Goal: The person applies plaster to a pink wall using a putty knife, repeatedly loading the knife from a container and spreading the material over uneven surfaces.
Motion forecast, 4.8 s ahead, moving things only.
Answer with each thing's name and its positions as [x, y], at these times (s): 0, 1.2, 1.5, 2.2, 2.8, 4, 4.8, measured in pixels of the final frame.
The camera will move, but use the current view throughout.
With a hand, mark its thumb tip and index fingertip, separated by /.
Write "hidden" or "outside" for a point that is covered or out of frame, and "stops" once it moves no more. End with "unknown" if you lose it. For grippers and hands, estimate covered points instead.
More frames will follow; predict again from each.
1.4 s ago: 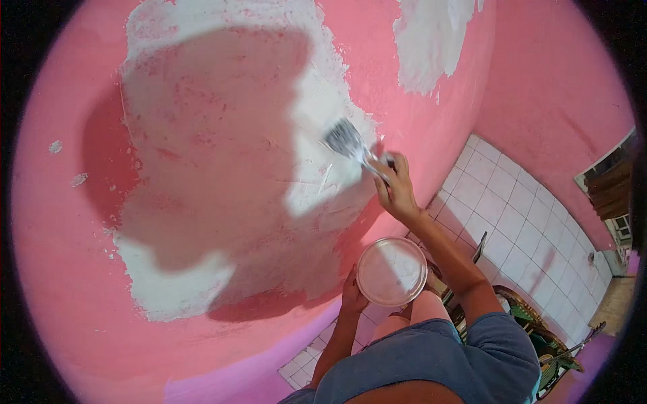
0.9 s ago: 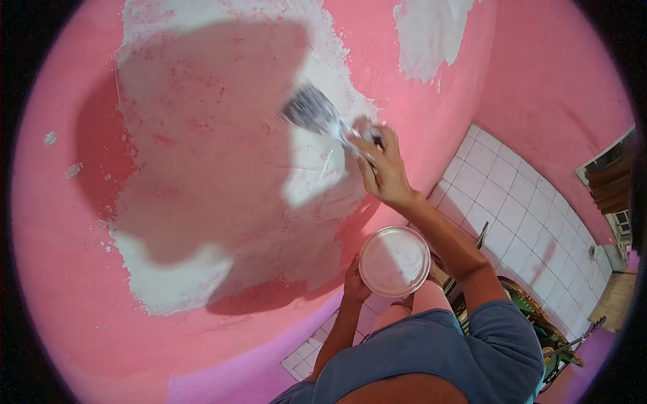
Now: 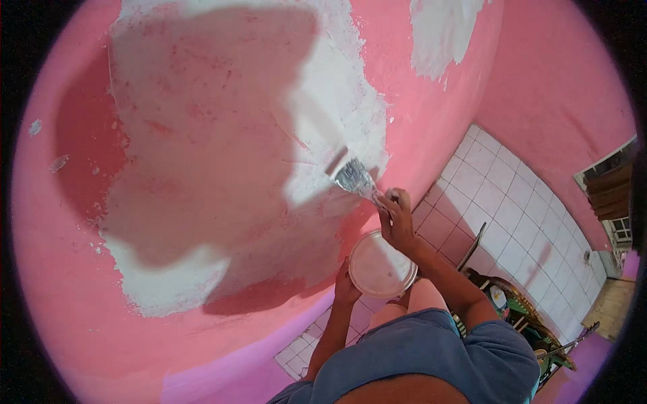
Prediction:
metal putty knife: [365, 187] [351, 171] [333, 130] [339, 193] [353, 192] [436, 228] [481, 245]
round white plastic lid: [382, 264] [384, 262] [386, 260] [386, 263] [384, 260] [411, 211] [433, 191]
left hand: [345, 258]/[362, 251] [357, 255]/[365, 245] [350, 254]/[365, 248] [350, 255]/[364, 248] [348, 252]/[362, 243] [371, 212]/[392, 201] [395, 189]/[415, 176]
right hand: [377, 206]/[374, 194] [368, 196]/[362, 179] [354, 165]/[348, 139] [354, 210]/[350, 199] [375, 212]/[367, 199] [455, 252]/[451, 236] [498, 276]/[488, 252]

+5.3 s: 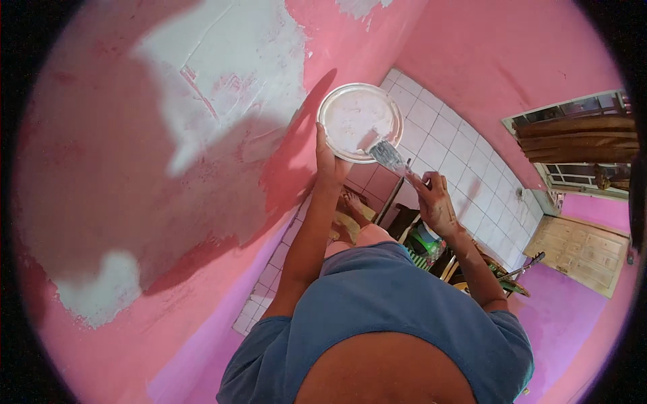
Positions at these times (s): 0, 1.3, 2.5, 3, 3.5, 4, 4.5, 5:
metal putty knife: [400, 167] [438, 157] [420, 158] [422, 169] [391, 179] [419, 179] [383, 172] [417, 163]
round white plastic lid: [360, 122] [367, 129] [360, 138] [372, 160] [371, 164] [368, 159] [363, 150] [364, 154]
left hand: [318, 121]/[339, 108] [331, 129]/[348, 119] [325, 135]/[343, 129] [342, 130]/[362, 132] [341, 135]/[360, 136] [336, 130]/[356, 131] [329, 130]/[351, 130] [329, 131]/[352, 129]
right hand: [424, 193]/[410, 173] [455, 166]/[451, 158] [436, 162]/[431, 158] [440, 168]/[433, 162] [412, 181]/[406, 175] [438, 181]/[430, 173] [403, 176]/[399, 173] [437, 170]/[429, 156]

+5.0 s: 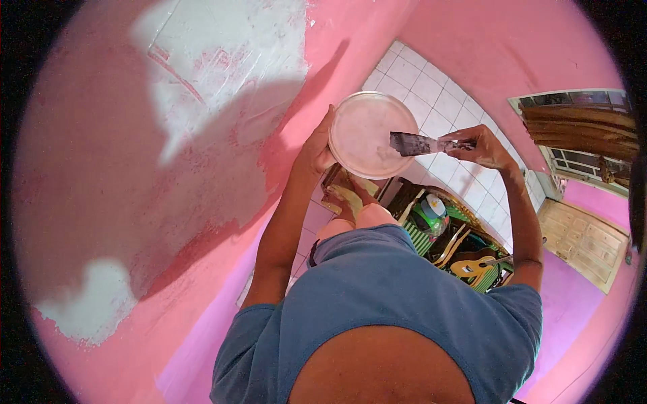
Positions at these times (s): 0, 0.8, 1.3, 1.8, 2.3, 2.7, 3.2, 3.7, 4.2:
metal putty knife: [430, 145] [385, 151] [395, 130] [413, 122] [397, 121] [388, 123] [403, 133] [406, 134] [394, 128]
round white plastic lid: [373, 134] [366, 133] [362, 122] [363, 114] stops
left hand: [335, 109]/[359, 106] [323, 108]/[354, 109] [310, 107]/[339, 100] [314, 105]/[341, 95] [316, 109]/[342, 101] [317, 108]/[342, 97] [313, 105]/[340, 95] [318, 107]/[345, 97] [319, 105]/[350, 95]
right hand: [451, 154]/[443, 138] [407, 162]/[398, 151] [425, 153]/[415, 136] [433, 146]/[427, 130] [419, 146]/[414, 124] [419, 149]/[408, 131] [430, 154]/[420, 140] [430, 152]/[420, 140] [422, 149]/[410, 133]

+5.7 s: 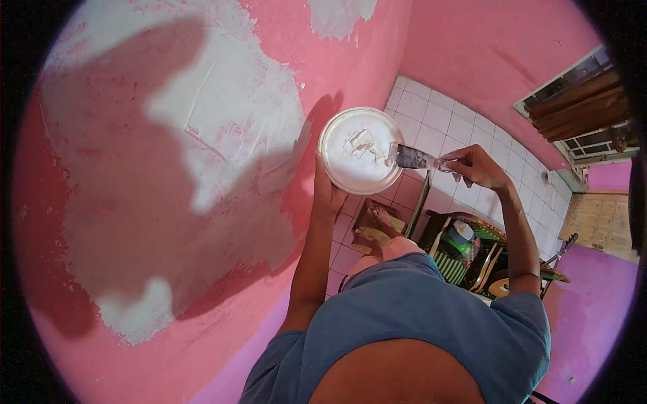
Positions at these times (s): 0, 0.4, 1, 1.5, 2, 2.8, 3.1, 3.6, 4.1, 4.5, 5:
metal putty knife: [428, 162] [387, 166] [390, 163] [367, 147] [250, 87] [248, 152] [221, 133] [217, 122] [228, 124] [238, 125] [242, 119]
round white plastic lid: [361, 150] [369, 159] [366, 173] [345, 168] [339, 185] [339, 199] [340, 203] [340, 201] [341, 206] [338, 209] [336, 212]
left hand: [322, 158]/[341, 138] [331, 158]/[354, 148] [327, 158]/[344, 156] [296, 175]/[320, 156] [295, 189]/[313, 174] [305, 203]/[313, 192] [306, 206]/[317, 194] [309, 207]/[319, 197] [309, 212]/[320, 203] unknown
right hand: [447, 165]/[440, 164] [409, 173]/[402, 170] [410, 166]/[403, 162] [398, 158]/[382, 155] [280, 138]/[267, 108] [273, 182]/[264, 163] [256, 163]/[241, 144] [261, 166]/[238, 141] [257, 171]/[248, 147] [257, 176]/[252, 150] [255, 175]/[253, 147]

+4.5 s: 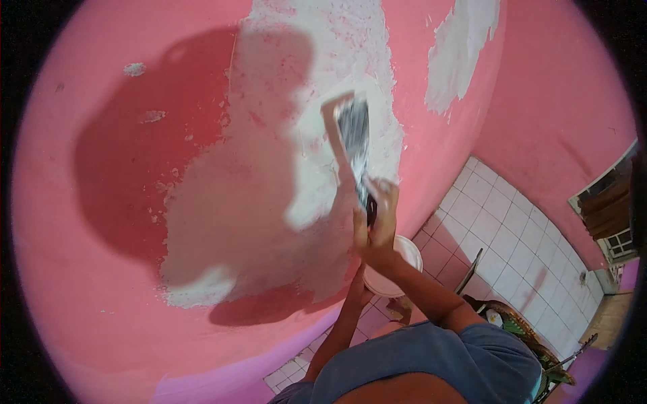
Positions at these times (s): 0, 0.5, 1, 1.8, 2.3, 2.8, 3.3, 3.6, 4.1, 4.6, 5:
metal putty knife: [358, 160] [361, 156] [360, 167] [311, 210] [324, 211] [339, 192] [349, 189] [436, 223] [461, 242] [487, 257] [483, 260]
round white plastic lid: [398, 265] [395, 268] [395, 267] [397, 267] [396, 268] [395, 268] [391, 265] [400, 252] [435, 217] stops
right hand: [358, 208]/[365, 185] [356, 207]/[363, 183] [352, 220]/[360, 194] [327, 245]/[333, 219] [330, 249]/[337, 225] [342, 232]/[350, 210] [357, 228]/[363, 203] [448, 247]/[434, 237] [476, 271]/[471, 255] [500, 279]/[494, 262] [498, 280]/[493, 265]

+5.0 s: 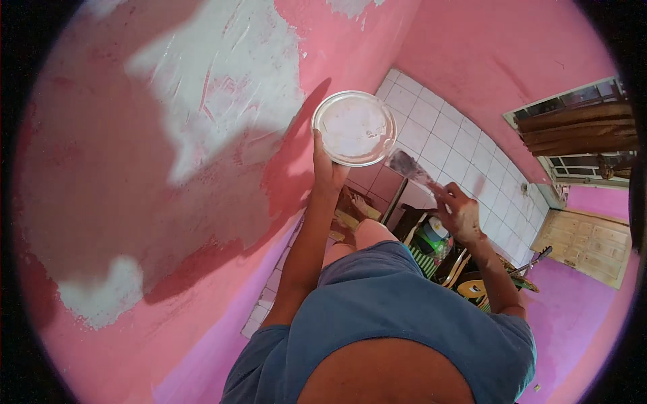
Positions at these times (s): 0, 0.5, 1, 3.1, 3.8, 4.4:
metal putty knife: [419, 176] [432, 155] [417, 171] [394, 175] [391, 183] [429, 171]
round white plastic lid: [354, 128] [362, 129] [359, 133] [369, 164] [358, 157] [365, 160]
left hand: [317, 128]/[334, 114] [325, 129]/[341, 118] [327, 132]/[343, 122] [335, 137]/[359, 141] [321, 137]/[348, 136] [326, 130]/[350, 133]
right hand: [440, 197]/[431, 181] [455, 161]/[445, 166] [434, 174]/[428, 182] [413, 175]/[408, 177] [408, 185]/[404, 189] [447, 169]/[443, 168]

